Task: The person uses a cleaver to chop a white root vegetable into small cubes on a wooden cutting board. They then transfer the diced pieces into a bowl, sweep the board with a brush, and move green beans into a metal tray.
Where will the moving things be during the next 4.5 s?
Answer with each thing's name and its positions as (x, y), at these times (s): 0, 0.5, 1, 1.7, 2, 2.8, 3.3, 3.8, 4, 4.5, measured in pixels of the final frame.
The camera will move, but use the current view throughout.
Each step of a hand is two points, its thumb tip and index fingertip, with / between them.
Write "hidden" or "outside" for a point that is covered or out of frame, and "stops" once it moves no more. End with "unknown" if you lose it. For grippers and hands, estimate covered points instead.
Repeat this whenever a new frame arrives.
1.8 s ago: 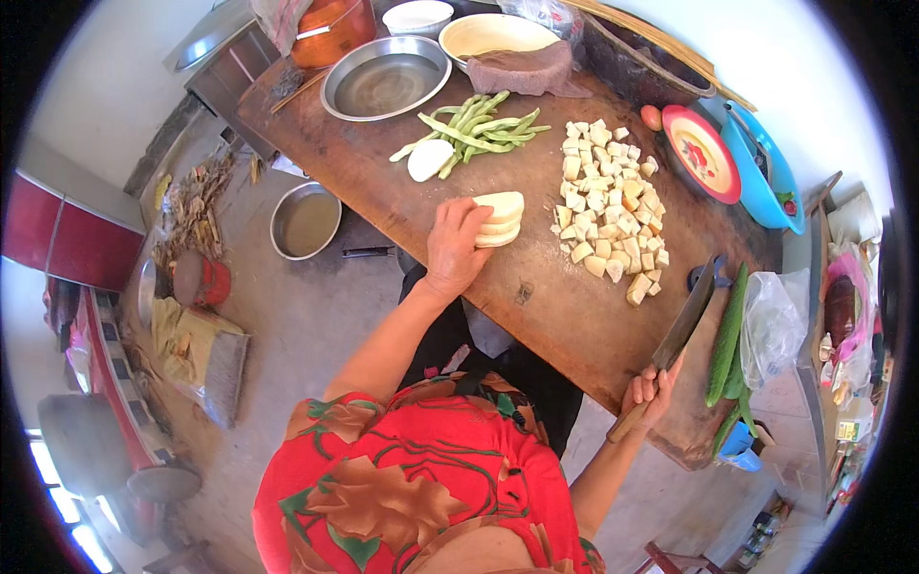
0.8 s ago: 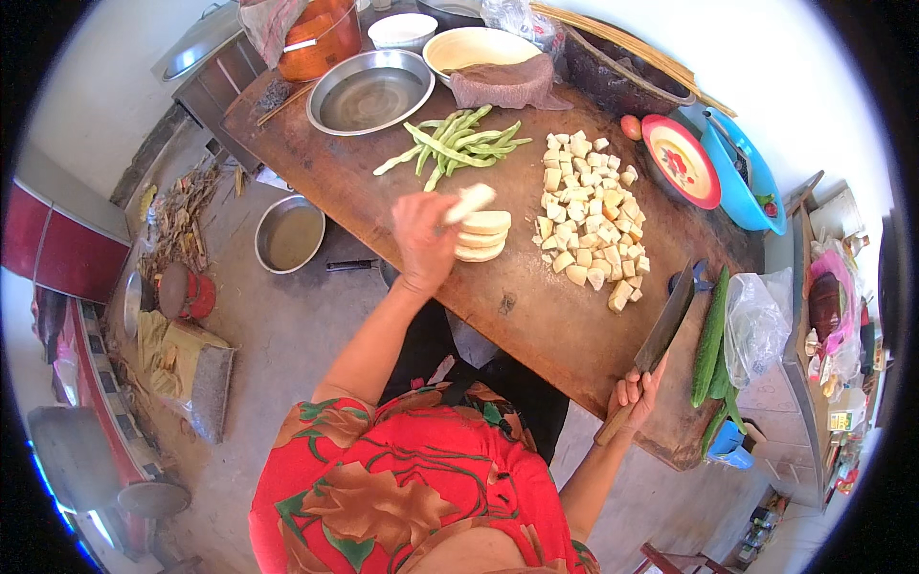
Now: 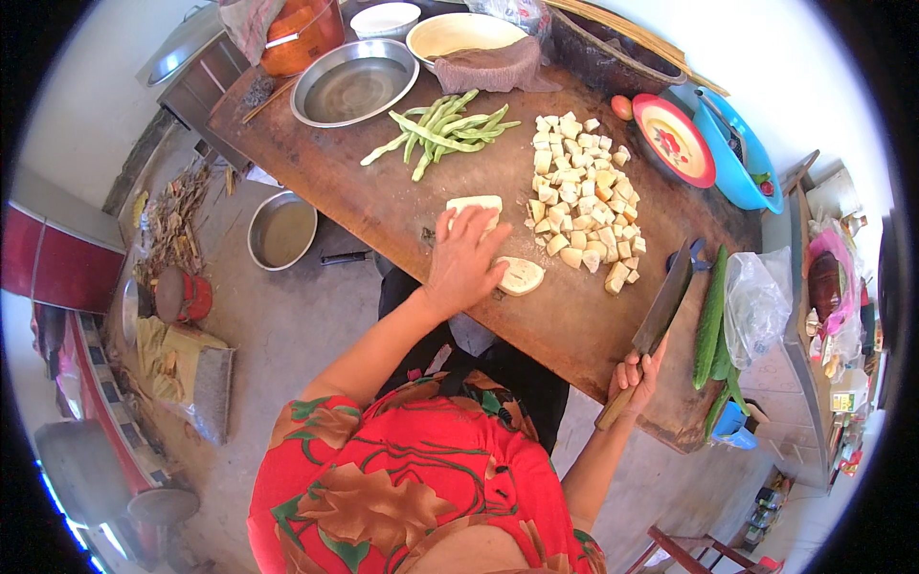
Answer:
cleaver with wooden handle: (662, 309) (660, 309) (657, 306) (555, 275) (546, 280) (511, 248) (604, 256) (560, 281) (551, 280) (562, 246)
small rounded white vegetable slice: (520, 276) (520, 276) (533, 284) stops
white vegetable slice: (475, 207) (444, 179) stops
white vegetable slice: (463, 214) (450, 198) (436, 196) stops
white vegetable slice: (458, 227) (449, 212) (433, 214) stops
left hand: (504, 264)/(509, 228) (463, 220)/(456, 177) (527, 306)/(538, 271) (522, 297)/(527, 280) (523, 299)/(529, 282) (519, 300)/(523, 286) (526, 293)/(542, 266) (536, 309)/(531, 278) stops
right hand: (648, 356)/(665, 329) (647, 355)/(666, 329) (642, 354)/(668, 326) (593, 343)/(589, 285) (596, 348)/(581, 288) (565, 319)/(545, 260) (618, 337)/(644, 270) (591, 351)/(591, 290) (583, 359)/(576, 296) (589, 318)/(594, 252)

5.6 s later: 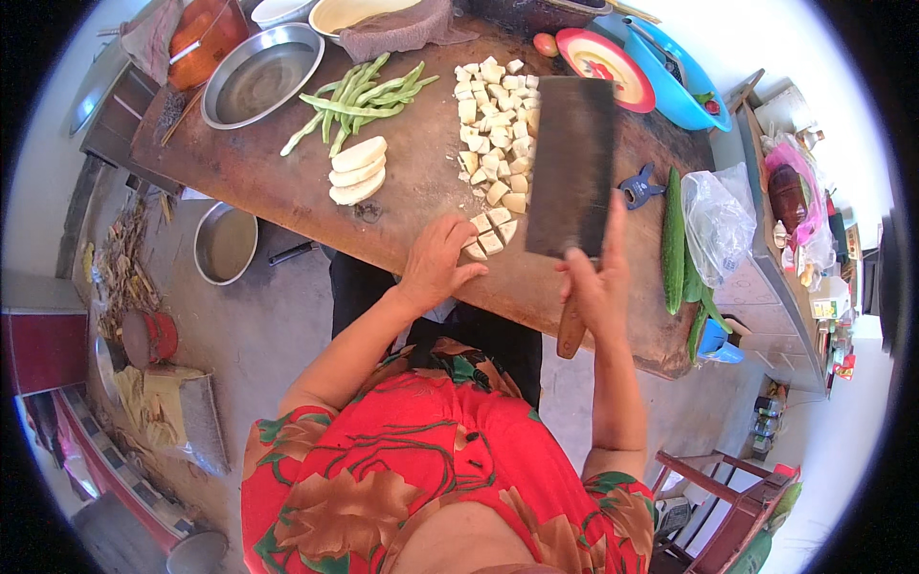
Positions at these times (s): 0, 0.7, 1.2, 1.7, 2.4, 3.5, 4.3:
cleaver with wooden handle: (572, 179) (605, 244) (625, 254) (606, 257) (507, 239) (442, 221) (502, 238)
white vegetable slice: (359, 154) (358, 153) (398, 195) (455, 252) (461, 248) (463, 252) (471, 247)
left hand: (483, 267)/(473, 232) (393, 198)/(381, 166) (394, 207)/(390, 191) (459, 258)/(457, 222) (455, 264)/(451, 236) (454, 266)/(451, 252) (475, 266)/(463, 242)
right hand: (572, 255)/(617, 193) (590, 312)/(636, 274) (601, 320)/(649, 282) (590, 324)/(637, 283) (554, 305)/(550, 245) (514, 272)/(479, 213) (550, 303)/(542, 238)

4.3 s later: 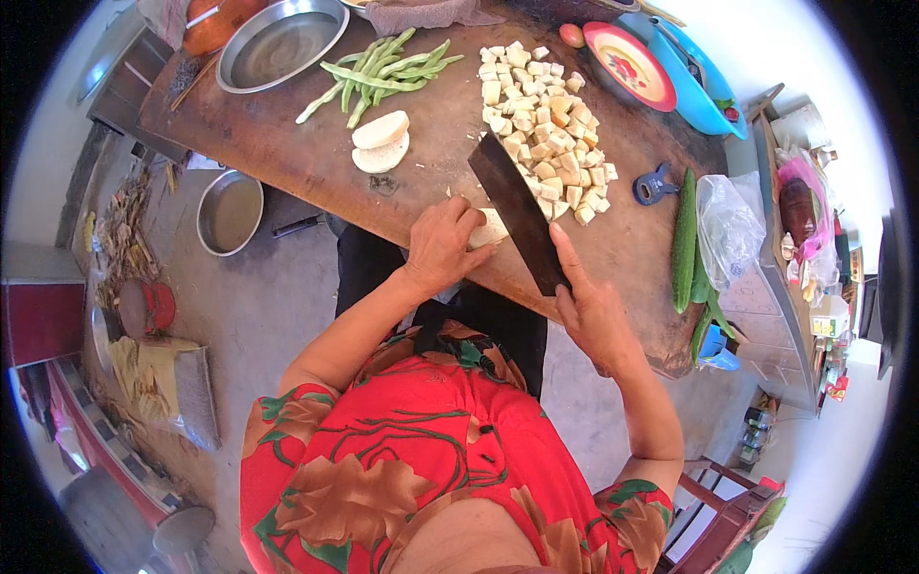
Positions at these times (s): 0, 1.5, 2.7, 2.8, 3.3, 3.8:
cleaver with wooden handle: (521, 221) (461, 195) (673, 244) (663, 245) (557, 224) (506, 220)
white vegetable slice: (381, 129) (381, 129) (395, 120) (426, 124) (492, 226) (488, 231)
left hand: (489, 248)/(479, 223) (477, 248)/(473, 231) (395, 131)/(392, 114) (418, 138)/(419, 119) (479, 248)/(484, 223) (477, 245)/(482, 226)
right hand: (564, 291)/(563, 224) (509, 273)/(500, 206) (641, 303)/(696, 281) (633, 305)/(686, 278) (576, 301)/(600, 240) (558, 289)/(543, 227)

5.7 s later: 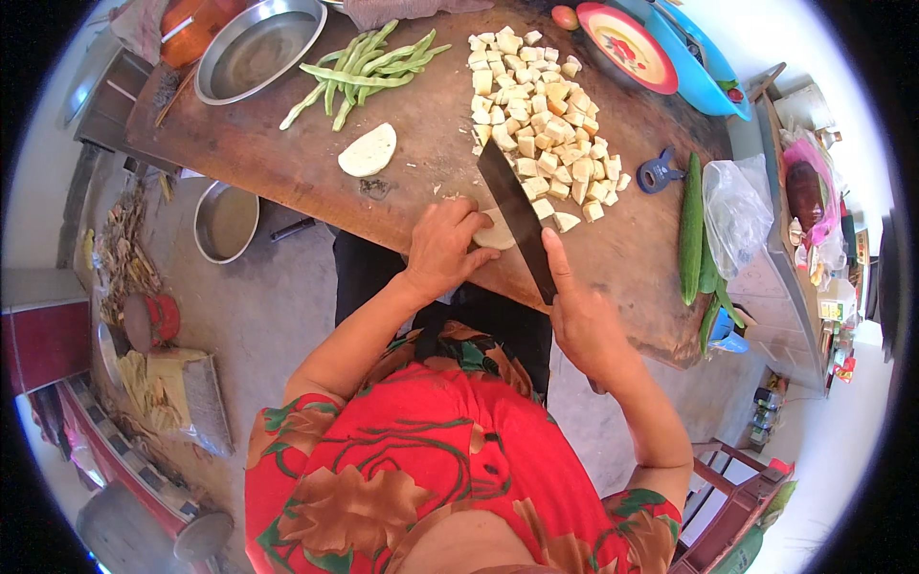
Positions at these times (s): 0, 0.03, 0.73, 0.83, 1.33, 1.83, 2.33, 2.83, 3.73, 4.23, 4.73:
cleaver with wooden handle: (518, 225) (515, 221) (510, 228) (503, 228) (543, 168) (642, 216) (634, 217) (634, 215) (482, 208) (455, 202) (479, 182)
white vegetable slice: (494, 230) (494, 228) (491, 234) (491, 234) (493, 218) (545, 190) hidden hidden hidden hidden hidden
white vegetable slice: (368, 151) (368, 151) (368, 151) (368, 151) (368, 151) (368, 151) (368, 151) (430, 180) (464, 223) (468, 219) (468, 215)
left hand: (495, 257)/(485, 224) (494, 258)/(485, 225) (486, 246)/(486, 224) (486, 247)/(488, 227) (487, 251)/(487, 222) (544, 221)/(557, 173) (463, 154)/(449, 116) (434, 200)/(421, 153) (462, 239)/(461, 219) stops
right hand: (563, 301)/(555, 225) (562, 298)/(550, 222) (556, 307)/(549, 232) (550, 309)/(538, 238) (557, 249)/(593, 186) (628, 273)/(653, 238) (622, 274)/(651, 240) (624, 271)/(654, 239) (556, 271)/(525, 211) (544, 273)/(503, 215) (549, 250)/(520, 181)

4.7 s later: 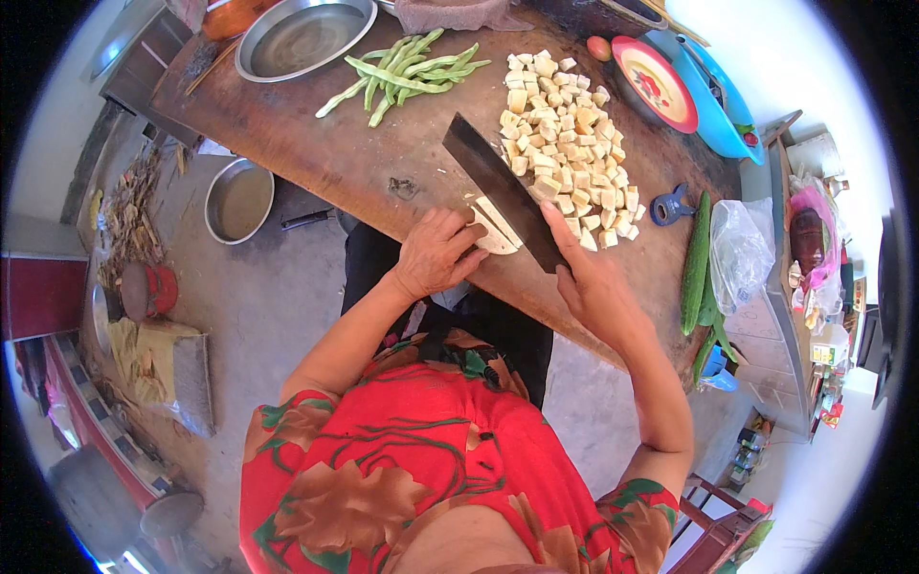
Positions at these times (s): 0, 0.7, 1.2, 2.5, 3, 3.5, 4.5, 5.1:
cleaver with wooden handle: (507, 198) (478, 222) (578, 193) (531, 245) (517, 192) (488, 230) (647, 280) (647, 295)
white vegetable slice: (494, 228) (492, 228) (504, 227) (499, 235) (491, 232) (501, 227) (538, 218) (541, 186)
left hand: (481, 253)/(482, 233) (477, 255)/(477, 243) (472, 239)/(514, 202) (497, 258)/(495, 226) (495, 256)/(486, 217) (480, 252)/(477, 236) (540, 241)/(543, 180) (554, 185)/(534, 142)
right hand: (564, 271)/(547, 202) (539, 287)/(518, 220) (597, 285)/(631, 206) (571, 316)/(568, 246) (559, 273)/(559, 198) (543, 314)/(524, 249) (636, 329)/(665, 304) (640, 343)/(665, 321)

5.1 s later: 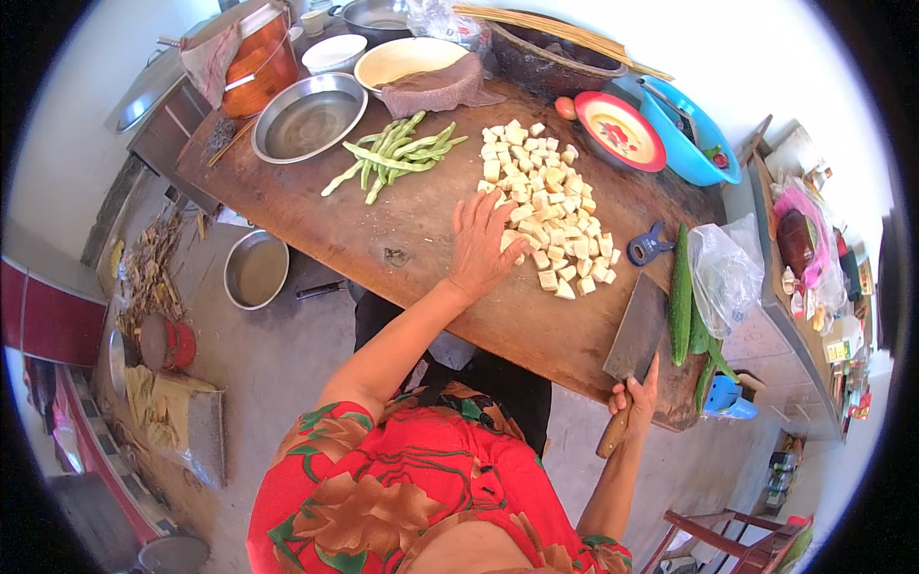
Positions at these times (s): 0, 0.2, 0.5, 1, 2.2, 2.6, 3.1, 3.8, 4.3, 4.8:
white vegetable slice: (511, 243) (486, 248) (486, 251) (486, 250) hidden hidden hidden hidden hidden hidden
brown cloth: (435, 88) (435, 88) (435, 88) (435, 88) (435, 88) (442, 85) (445, 86) (484, 77) (477, 81) (477, 81)
left hand: (527, 241)/(507, 205) (502, 255)/(483, 227) (495, 266)/(480, 241) (492, 267)/(479, 240) (477, 222)/(459, 190) (425, 115)/(413, 89) (414, 98)/(411, 103) (499, 72)/(480, 61) (412, 88)/(419, 99) (427, 90)/(423, 92)
right hand: (631, 379)/(657, 356) (632, 382)/(657, 358) (628, 380)/(655, 352) (617, 388)/(652, 349) (572, 330)/(584, 309) (568, 333)/(576, 313) (566, 339)/(570, 322) stops

